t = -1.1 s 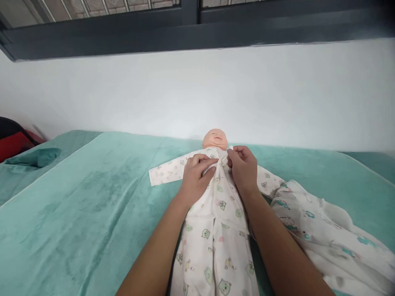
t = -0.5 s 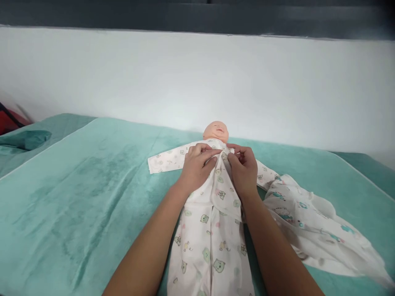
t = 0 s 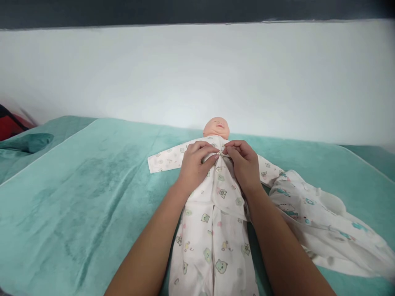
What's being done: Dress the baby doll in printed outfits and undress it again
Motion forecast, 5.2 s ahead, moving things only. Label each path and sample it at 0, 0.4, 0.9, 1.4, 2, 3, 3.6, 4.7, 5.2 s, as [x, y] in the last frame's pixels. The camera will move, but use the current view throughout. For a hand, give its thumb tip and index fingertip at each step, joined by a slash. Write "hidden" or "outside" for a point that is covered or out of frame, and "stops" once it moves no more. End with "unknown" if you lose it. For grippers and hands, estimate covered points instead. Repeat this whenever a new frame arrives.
green bear-print baby top: [216, 178] [216, 179] [216, 178] [216, 178] [217, 177] [215, 176] [216, 177] hidden [242, 170]
left hand: [216, 155]/[220, 153] [213, 155]/[221, 153] [215, 162]/[220, 161] [216, 170]/[215, 170] [212, 167]/[214, 165] [219, 166]/[217, 163] [221, 169]/[214, 164] unknown
right hand: [228, 150]/[226, 148] [226, 151]/[224, 148] [239, 145]/[237, 144] [223, 150]/[219, 156] [220, 149]/[221, 160] [220, 154]/[224, 165] [220, 158]/[228, 169] [288, 207]/[284, 195] [249, 198]/[254, 178]

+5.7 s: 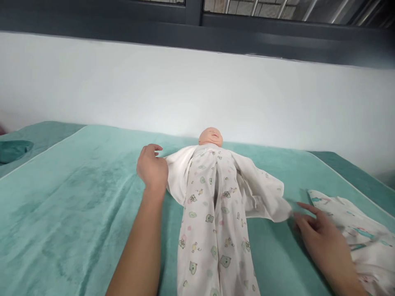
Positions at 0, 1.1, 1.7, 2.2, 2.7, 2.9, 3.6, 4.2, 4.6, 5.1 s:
baby doll: [210, 164] [210, 164] [208, 161] [232, 159] [207, 161] [208, 161] [207, 162] [198, 155] [205, 163] [205, 163]
green bear-print baby top: [241, 181] [238, 182] [180, 181] [193, 175] [240, 184] [241, 185] [243, 187] [237, 181] [246, 192] [246, 192]
green bear-print baby pants: [214, 224] [214, 224] [214, 224] [214, 224] [214, 224] [214, 224] [214, 224] [214, 224] [202, 208] [200, 213]
left hand: [155, 162]/[161, 151] [186, 154]/[189, 150] [179, 155]/[183, 153] [170, 157]/[173, 143] [173, 157]/[174, 149] [174, 158]/[174, 150] [239, 167]/[237, 162] [228, 148]/[228, 144] [218, 150]/[215, 147] [197, 158]/[194, 160]
right hand: [296, 212]/[299, 204] [213, 145]/[209, 144] [187, 162]/[185, 159] [210, 147]/[204, 141] [216, 147]/[210, 145] [239, 163]/[233, 157] [249, 164]/[242, 158] [260, 159]/[256, 154] [243, 157]/[238, 153] [222, 166]/[225, 163]

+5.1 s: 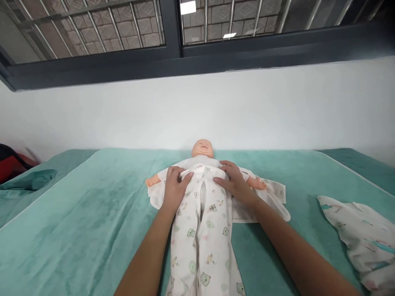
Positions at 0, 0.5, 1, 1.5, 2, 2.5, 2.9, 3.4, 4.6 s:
green bear-print baby pants: [202, 229] [204, 234] [206, 240] [215, 232] [216, 228] [214, 229] [214, 231] [227, 283] outside
left hand: [190, 173]/[188, 175] [187, 172]/[180, 186] [192, 199]/[190, 188] [188, 198]/[183, 196] [199, 252]/[189, 214] [199, 250]/[190, 238] outside/[195, 258] outside unknown
right hand: [215, 179]/[219, 175] [218, 179]/[231, 185] [221, 205]/[220, 189] [230, 193]/[232, 191] [237, 220]/[233, 207] [230, 247]/[247, 245] outside/[238, 249] outside unknown

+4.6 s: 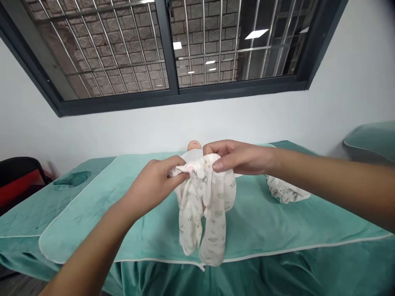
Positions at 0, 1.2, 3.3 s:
baby doll: [195, 154] hidden [147, 168]
green bear-print baby pants: [205, 197] [195, 202] [184, 201]
left hand: [189, 176]/[183, 180] [183, 167]/[177, 152] [137, 174]/[134, 175]
right hand: [210, 175]/[214, 169] [186, 171]/[191, 166] [153, 156]/[155, 154]

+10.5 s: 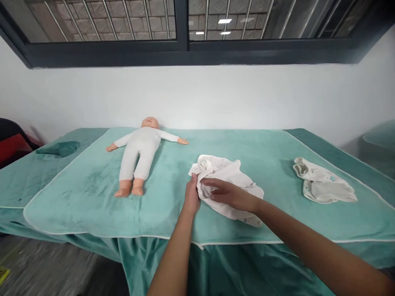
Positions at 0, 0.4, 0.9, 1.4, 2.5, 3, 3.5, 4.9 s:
blue-print white baby top: [226, 186] [228, 201] [234, 208] [226, 196] [217, 195] [214, 173] [214, 168] [212, 172]
left hand: [199, 174]/[208, 176] [216, 188]/[217, 191] [208, 202]/[214, 197] [185, 183]/[194, 170] [201, 180]/[201, 174] [204, 164]/[200, 151] [205, 156]/[200, 145] [205, 157]/[199, 152]
right hand: [211, 197]/[200, 184] [227, 192]/[206, 186] [222, 192]/[228, 194] [276, 158]/[269, 154] [226, 177]/[226, 175] [220, 166]/[225, 148] [221, 156]/[222, 148] [217, 157]/[218, 151]

